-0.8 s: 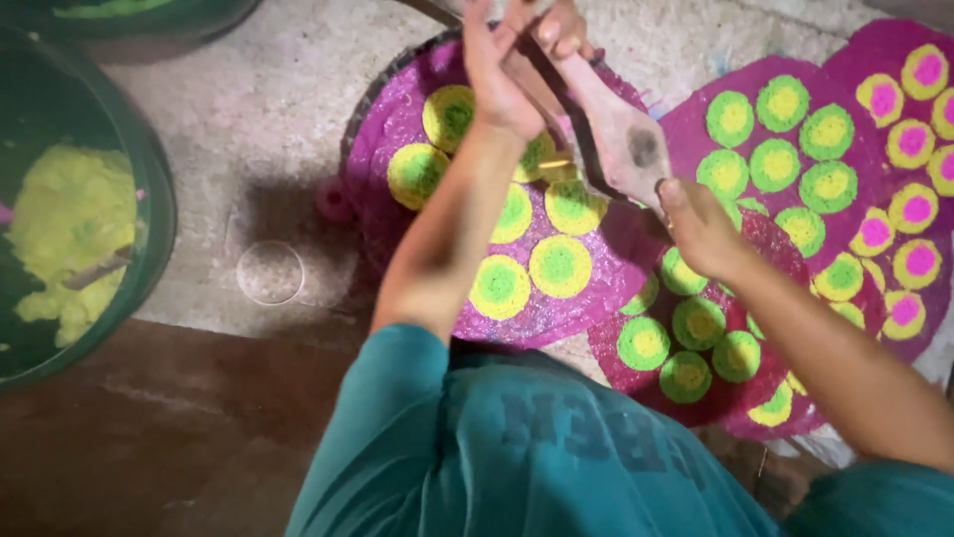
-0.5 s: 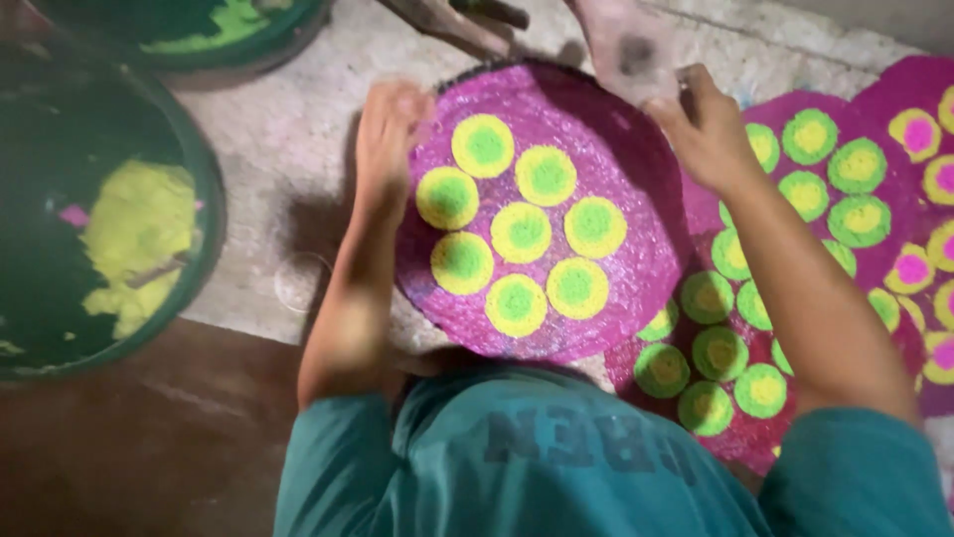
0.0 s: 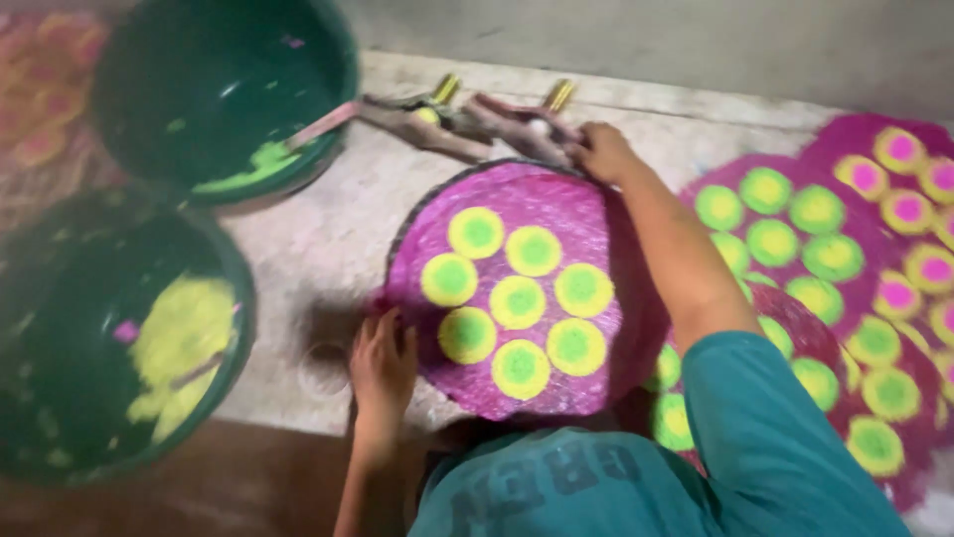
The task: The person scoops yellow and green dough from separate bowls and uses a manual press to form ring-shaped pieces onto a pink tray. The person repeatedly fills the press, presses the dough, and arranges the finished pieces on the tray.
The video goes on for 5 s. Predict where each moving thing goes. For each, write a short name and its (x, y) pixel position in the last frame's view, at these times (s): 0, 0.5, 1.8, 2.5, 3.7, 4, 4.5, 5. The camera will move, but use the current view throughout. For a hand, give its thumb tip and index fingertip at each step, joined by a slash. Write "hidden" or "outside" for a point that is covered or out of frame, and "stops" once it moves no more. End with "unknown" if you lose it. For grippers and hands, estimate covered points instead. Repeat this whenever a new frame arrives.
wooden dough press with brass nozzle: (529, 127) (566, 116) (566, 116) (566, 116) (578, 122) (653, 233) (622, 227) (473, 249)
pink sheet with eight yellow-green dough rounds: (519, 295) (535, 278) (755, 182) (716, 177) (519, 202) stops
white plastic ring: (325, 368) hidden hidden hidden (338, 352) (353, 313) stops
round pink plastic sheet: hidden hidden (501, 287) (501, 287) (501, 287) (510, 251) (479, 256) (449, 262)
left hand: (411, 330)/(396, 311) (413, 305)/(400, 286) (574, 147)/(594, 110) (491, 162)/(499, 133) (377, 336)/(370, 334) (426, 238)/(395, 211) (403, 215)/(371, 189) (396, 241)/(410, 218)
right hand: (565, 148)/(576, 142) (606, 228)/(612, 209) (835, 131)/(862, 98) (752, 141)/(763, 118) (612, 183)/(614, 170) (658, 290)/(665, 277) (631, 314)/(637, 289) (549, 315)/(535, 320)

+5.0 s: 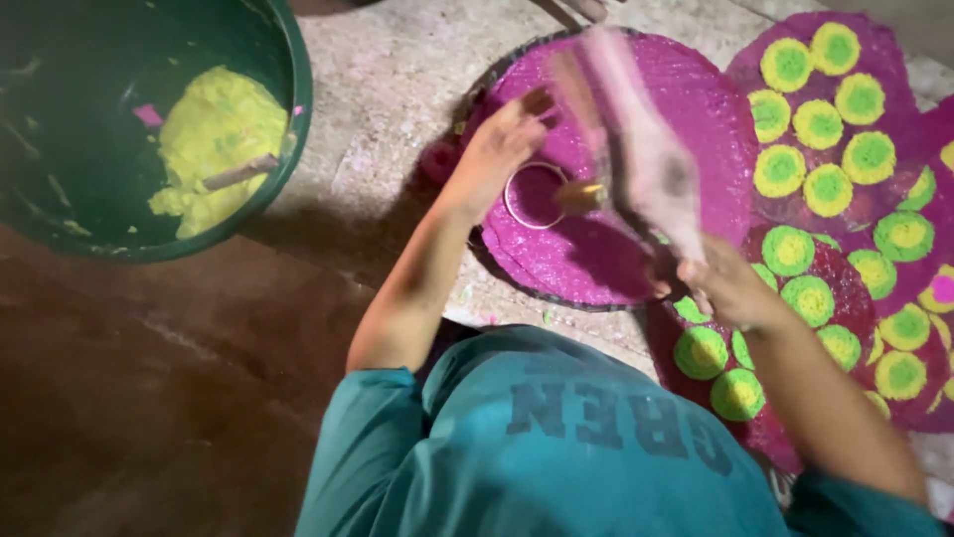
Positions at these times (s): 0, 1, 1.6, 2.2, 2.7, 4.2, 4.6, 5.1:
wooden dough press with brass nozzle: (641, 164) (558, 147) (601, 142) (802, 156) (672, 231) outside outside outside
white plastic ring: (537, 195) (537, 195) (537, 195) (537, 184) (513, 124) (513, 124) (513, 124) hidden
left hand: (539, 123)/(546, 99) (418, 67)/(462, 91) (471, 71)/(522, 73) (541, 218)/(515, 130) (557, 259)/(561, 163) (72, 89)/(72, 79) outside outside
right hand: (678, 264)/(648, 263) (607, 162)/(621, 188) (662, 155)/(679, 184) (815, 237)/(733, 239) (674, 292)/(656, 292) outside outside (243, 34)/outside

